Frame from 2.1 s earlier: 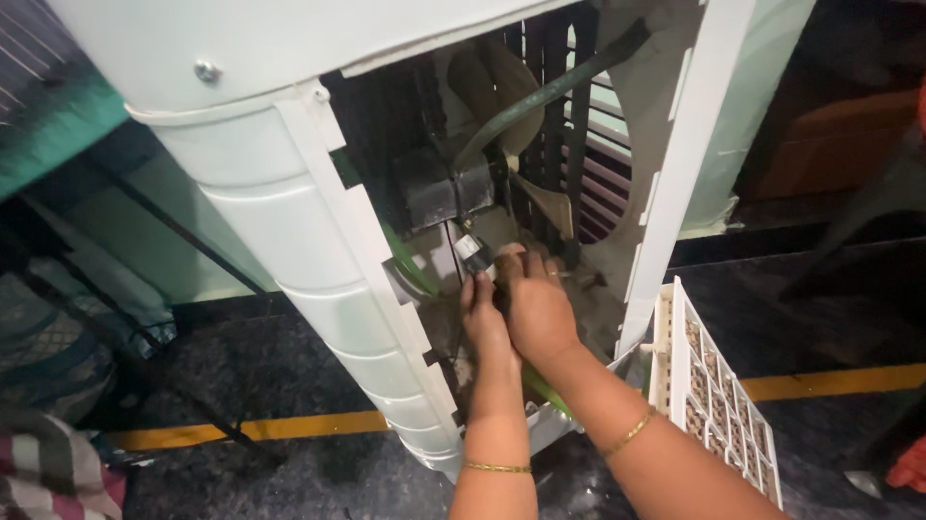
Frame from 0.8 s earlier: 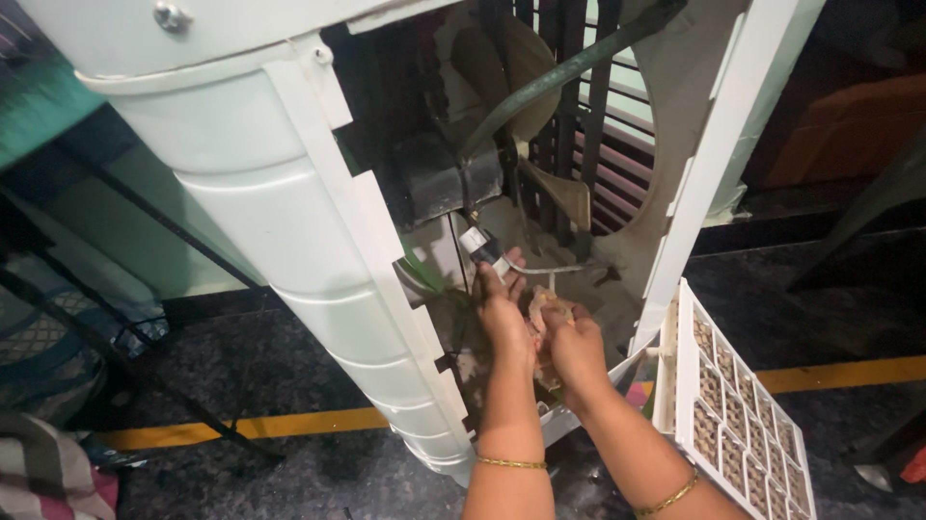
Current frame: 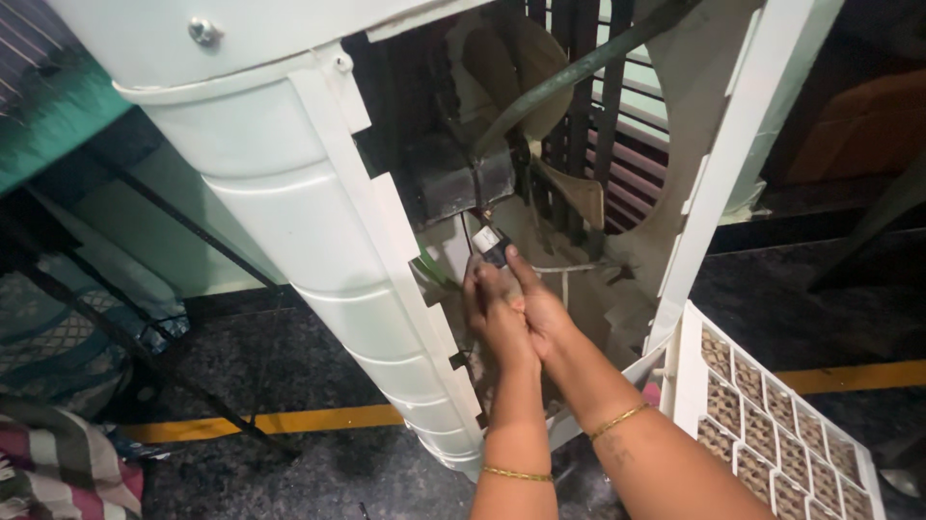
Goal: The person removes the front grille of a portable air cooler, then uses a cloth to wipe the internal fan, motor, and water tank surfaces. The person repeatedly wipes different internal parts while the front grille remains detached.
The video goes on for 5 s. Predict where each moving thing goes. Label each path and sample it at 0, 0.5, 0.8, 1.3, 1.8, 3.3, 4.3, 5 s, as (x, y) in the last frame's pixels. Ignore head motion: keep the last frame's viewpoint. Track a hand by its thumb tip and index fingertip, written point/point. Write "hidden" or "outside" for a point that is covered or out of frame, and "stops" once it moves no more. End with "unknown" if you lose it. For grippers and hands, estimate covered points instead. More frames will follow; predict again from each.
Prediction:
dirty beige wiping cloth: (506, 289) (490, 219) (495, 221) (535, 262) (596, 242) (597, 291) (596, 257) (618, 280)
left hand: (480, 273)/(478, 258) (457, 279)/(482, 251) (463, 276)/(482, 242) (496, 267)/(482, 253) (555, 309)/(539, 289) (593, 299)/(589, 306) (557, 336)/(543, 313) (601, 389)/(562, 348)
right hand: (510, 248)/(483, 264) (481, 265)/(500, 216) (474, 232)/(508, 229) (542, 291)/(552, 262) (590, 296)/(596, 257) (573, 365)/(580, 352) (600, 315)/(596, 279) (604, 338)/(613, 302)

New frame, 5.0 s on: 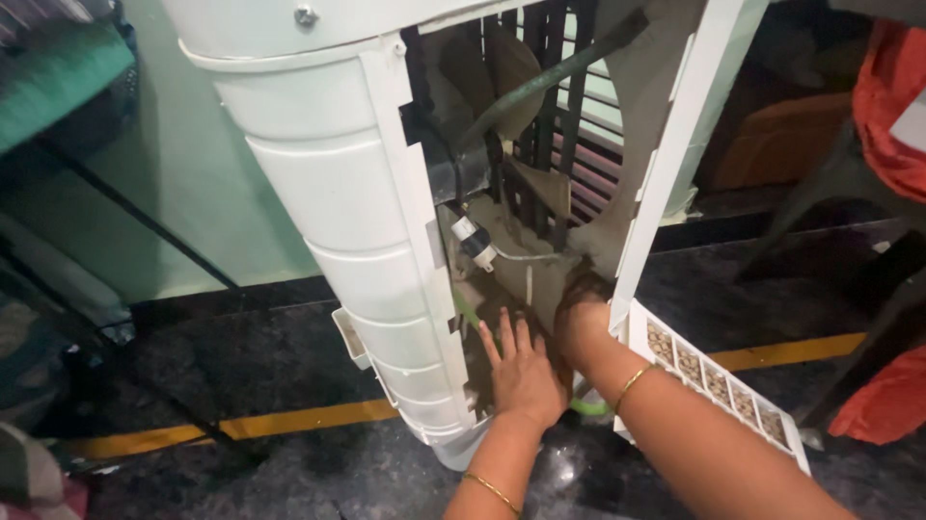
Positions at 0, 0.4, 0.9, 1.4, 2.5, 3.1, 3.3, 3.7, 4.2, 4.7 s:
dirty beige wiping cloth: (579, 274) (541, 276) (534, 320) (536, 331) (527, 311) (458, 299) (459, 319) (511, 320) (513, 371) (499, 332)
left hand: (567, 366)/(532, 333) (576, 381)/(529, 336) (570, 387)/(532, 338) (559, 396)/(543, 361) (503, 410)/(476, 394) (518, 384)/(499, 352) (517, 375)/(501, 354) (501, 351)/(488, 335) (493, 334)/(495, 329) (491, 339)/(485, 338)
right hand: (567, 327)/(575, 294) (549, 328)/(554, 305) (543, 347)/(539, 324) (542, 352)/(540, 329) (528, 331)/(523, 329) (455, 305)/(450, 289) (461, 327)/(459, 314) (511, 331)/(503, 322) (533, 399)/(518, 368) (514, 367)/(505, 337)

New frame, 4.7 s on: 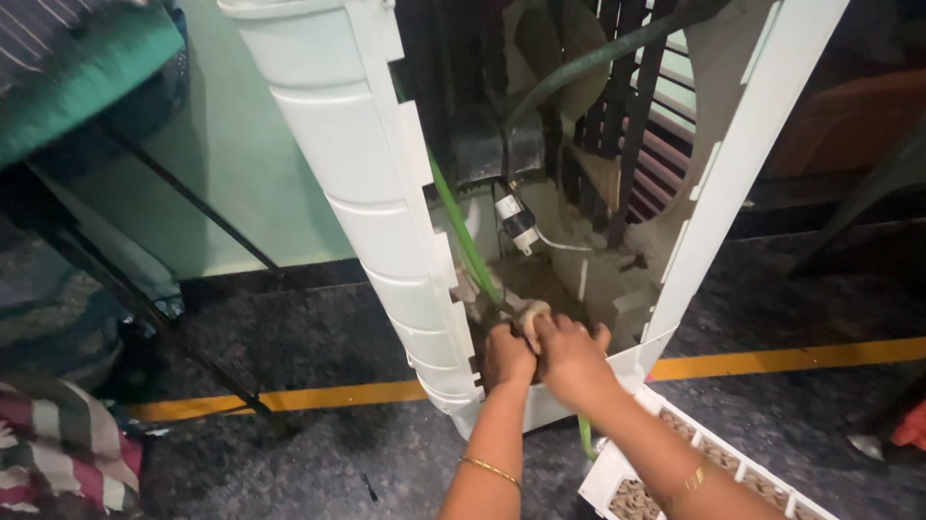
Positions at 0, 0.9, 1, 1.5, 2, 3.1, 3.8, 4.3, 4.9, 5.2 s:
dirty beige wiping cloth: (534, 321) (524, 315) (525, 321) (522, 316) (525, 287) (534, 282) (527, 290) (529, 296) (508, 300) (502, 289)
green water hose: (489, 290) (489, 293) (492, 292) (502, 303) (506, 280) (507, 277) (503, 288) (492, 293) stops
left hand: (526, 328)/(520, 327) (529, 337)/(533, 340) (528, 336)/(532, 341) (548, 348)/(531, 349) (522, 351)/(513, 342) (521, 304)/(517, 295) (488, 297)/(484, 289) (475, 303)/(472, 295) stops
right hand: (549, 357)/(541, 326) (519, 318)/(516, 325) (526, 323)/(523, 330) (510, 325)/(528, 320) (521, 301)/(520, 285) (523, 297)/(517, 281) (518, 307)/(513, 300) (523, 298)/(529, 285) (497, 276)/(495, 276) (500, 275)/(497, 271)

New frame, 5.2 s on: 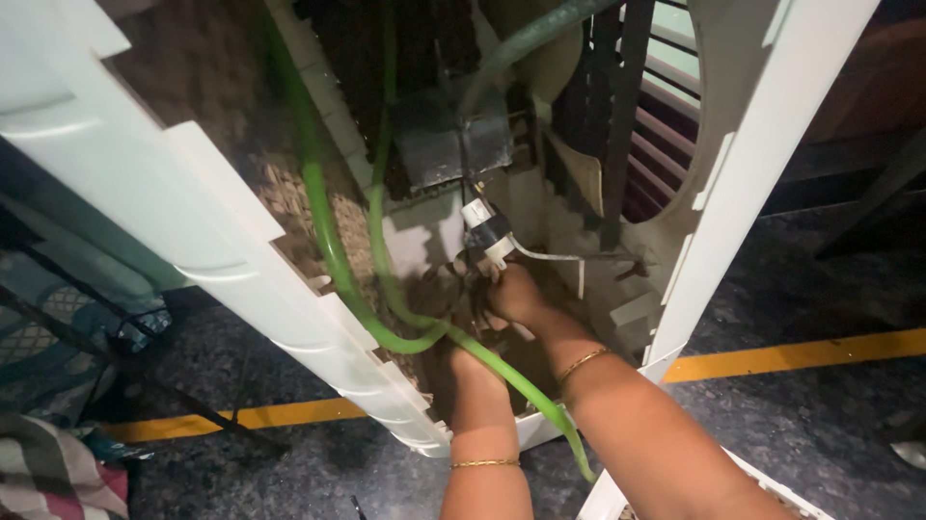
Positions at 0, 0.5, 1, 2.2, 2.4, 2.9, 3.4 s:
dirty beige wiping cloth: (492, 296) (499, 304) (530, 308) (510, 325) (524, 302) (533, 322) (537, 313)
green water hose: (451, 332) (451, 332) (479, 308) (428, 330) (440, 344) (459, 343) (484, 320)
left hand: (461, 318)/(461, 309) (474, 315)/(477, 306) (521, 355)/(522, 348) (537, 381)/(526, 385) (512, 340)/(507, 344) (510, 357)/(517, 382) (529, 381)/(526, 397)
right hand: (488, 280)/(486, 274) (483, 315)/(511, 318) (525, 309)/(538, 310) (504, 313)/(530, 316) (509, 303)/(516, 301) (524, 333)/(544, 312) (525, 328)/(538, 309)

